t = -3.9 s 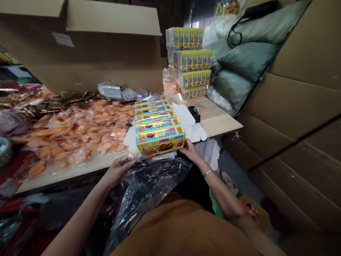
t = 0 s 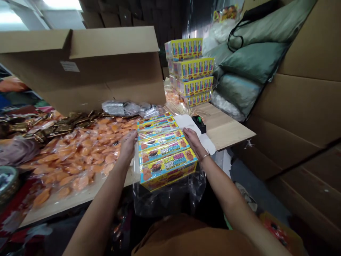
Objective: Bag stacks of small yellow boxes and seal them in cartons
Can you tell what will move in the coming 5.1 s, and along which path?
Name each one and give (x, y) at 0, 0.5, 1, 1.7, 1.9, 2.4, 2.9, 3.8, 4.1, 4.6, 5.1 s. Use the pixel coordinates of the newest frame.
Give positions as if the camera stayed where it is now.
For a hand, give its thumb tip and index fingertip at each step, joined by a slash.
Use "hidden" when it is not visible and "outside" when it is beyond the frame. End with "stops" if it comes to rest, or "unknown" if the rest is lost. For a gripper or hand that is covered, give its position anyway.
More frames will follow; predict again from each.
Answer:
carton of small yellow boxes: (164, 153) (164, 156) (164, 160) (166, 174) (153, 121) (155, 143) (156, 143) (167, 142) stops
clear plastic bag: (168, 174) (166, 164) (163, 157) (162, 151) (148, 98) (156, 146) (157, 152) (164, 154) (163, 155) (163, 153) (161, 145)
right hand: (182, 128)/(185, 133) (172, 117)/(171, 118) (173, 115)/(177, 120) (182, 57)/(193, 71) outside/(183, 11) (195, 143)/(199, 145) (198, 181)/(200, 161) (226, 166)/(224, 169) (222, 169)/(220, 170) (225, 173)/(224, 176) (263, 196)/(260, 192)

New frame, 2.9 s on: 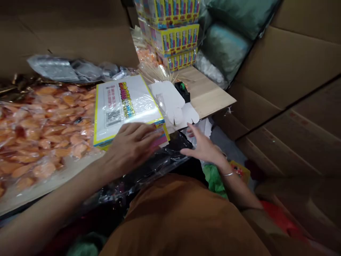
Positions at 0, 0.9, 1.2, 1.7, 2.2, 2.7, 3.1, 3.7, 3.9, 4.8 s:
carton of small yellow boxes: (129, 112) (144, 110) (144, 110) (144, 110) (144, 110) (128, 112) (113, 115) (108, 116) (106, 115) (106, 112)
clear plastic bag: (133, 124) (144, 126) (144, 127) (143, 125) (139, 116) (130, 121) (123, 118) (118, 117) (116, 117) (115, 115)
left hand: (158, 146)/(164, 136) (205, 131)/(205, 128) (202, 133)/(200, 135) (203, 130)/(199, 133) (194, 150)/(193, 139) (117, 185)/(124, 185) (138, 166)/(142, 157) (120, 145)/(124, 146) (120, 144)/(123, 144) (117, 133)/(121, 135)
right hand: (184, 148)/(185, 130) (209, 132)/(207, 134) (206, 134)/(204, 136) (207, 138)/(207, 141) (235, 152)/(234, 149) (138, 126)/(136, 125) (119, 126)/(123, 129) (123, 139)/(130, 140) (125, 145)/(131, 142) (129, 128)/(131, 131)

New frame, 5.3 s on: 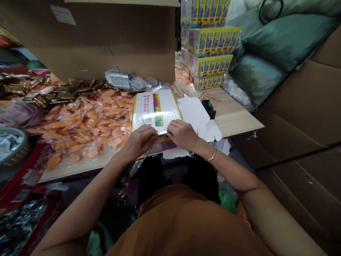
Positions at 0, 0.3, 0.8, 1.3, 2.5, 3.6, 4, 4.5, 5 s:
carton of small yellow boxes: (156, 117) (157, 116) (160, 115) (163, 114) (162, 111) (150, 113) (156, 113) (155, 112) (161, 113)
left hand: (158, 136)/(158, 136) (167, 133)/(164, 138) (167, 134)/(167, 136) (169, 138)/(175, 136) (178, 137)/(174, 123) (135, 139)/(142, 139) (131, 138)/(130, 126) (115, 128)/(116, 132) (139, 130)/(136, 135)
right hand: (168, 131)/(168, 134) (167, 138)/(171, 134) (184, 141)/(185, 144) (191, 142)/(191, 146) (171, 127)/(174, 124) (142, 138)/(141, 139) (140, 137)/(140, 138) (136, 136)/(144, 137) (139, 136)/(141, 134)

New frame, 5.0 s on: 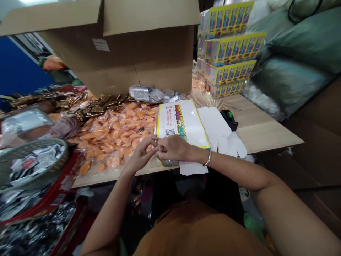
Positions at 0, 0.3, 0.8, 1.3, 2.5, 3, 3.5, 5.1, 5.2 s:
carton of small yellow boxes: (181, 129) (180, 130) (183, 142) (176, 145) (247, 75) outside (245, 11) (240, 18) (240, 18)
clear plastic bag: (181, 131) (180, 132) (183, 143) (176, 147) (246, 77) outside (244, 13) (240, 18) (240, 18)
stack of flat white carton blanks: (216, 134) (216, 134) (216, 134) (216, 134) (216, 134) (216, 134) (216, 134) (189, 141) (188, 143)
left hand: (159, 147)/(156, 151) (161, 147)/(161, 133) (155, 156)/(156, 143) (175, 172)/(179, 167) (218, 86)/(217, 88) outside/(234, 10) (215, 18)/(219, 27) (171, 161)/(162, 157) (168, 163)/(160, 160)
right hand: (158, 152)/(160, 150) (182, 137)/(186, 136) (218, 143)/(211, 146) (142, 142)/(154, 131) (299, 77)/(289, 76) unknown

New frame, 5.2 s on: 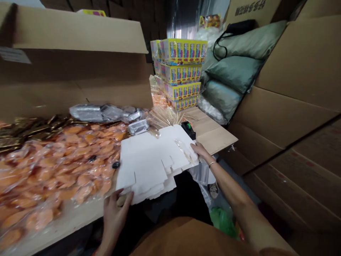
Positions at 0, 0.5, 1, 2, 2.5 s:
stack of flat white carton blanks: (155, 161) (162, 165) (165, 152) (158, 182) (164, 178)
black tape dispenser: (189, 130) (204, 137) (209, 139) stops
white and yellow carton blank: (155, 159) (162, 158) (162, 153) (158, 172) (161, 169)
left hand: (131, 191)/(123, 190) (129, 177)/(124, 171) (133, 174)/(125, 172) (149, 141)/(144, 136) (147, 146)/(140, 138)
right hand: (191, 143)/(191, 145) (207, 142)/(209, 141) (186, 141)/(188, 142) (158, 136)/(156, 136) (169, 143)/(167, 139)

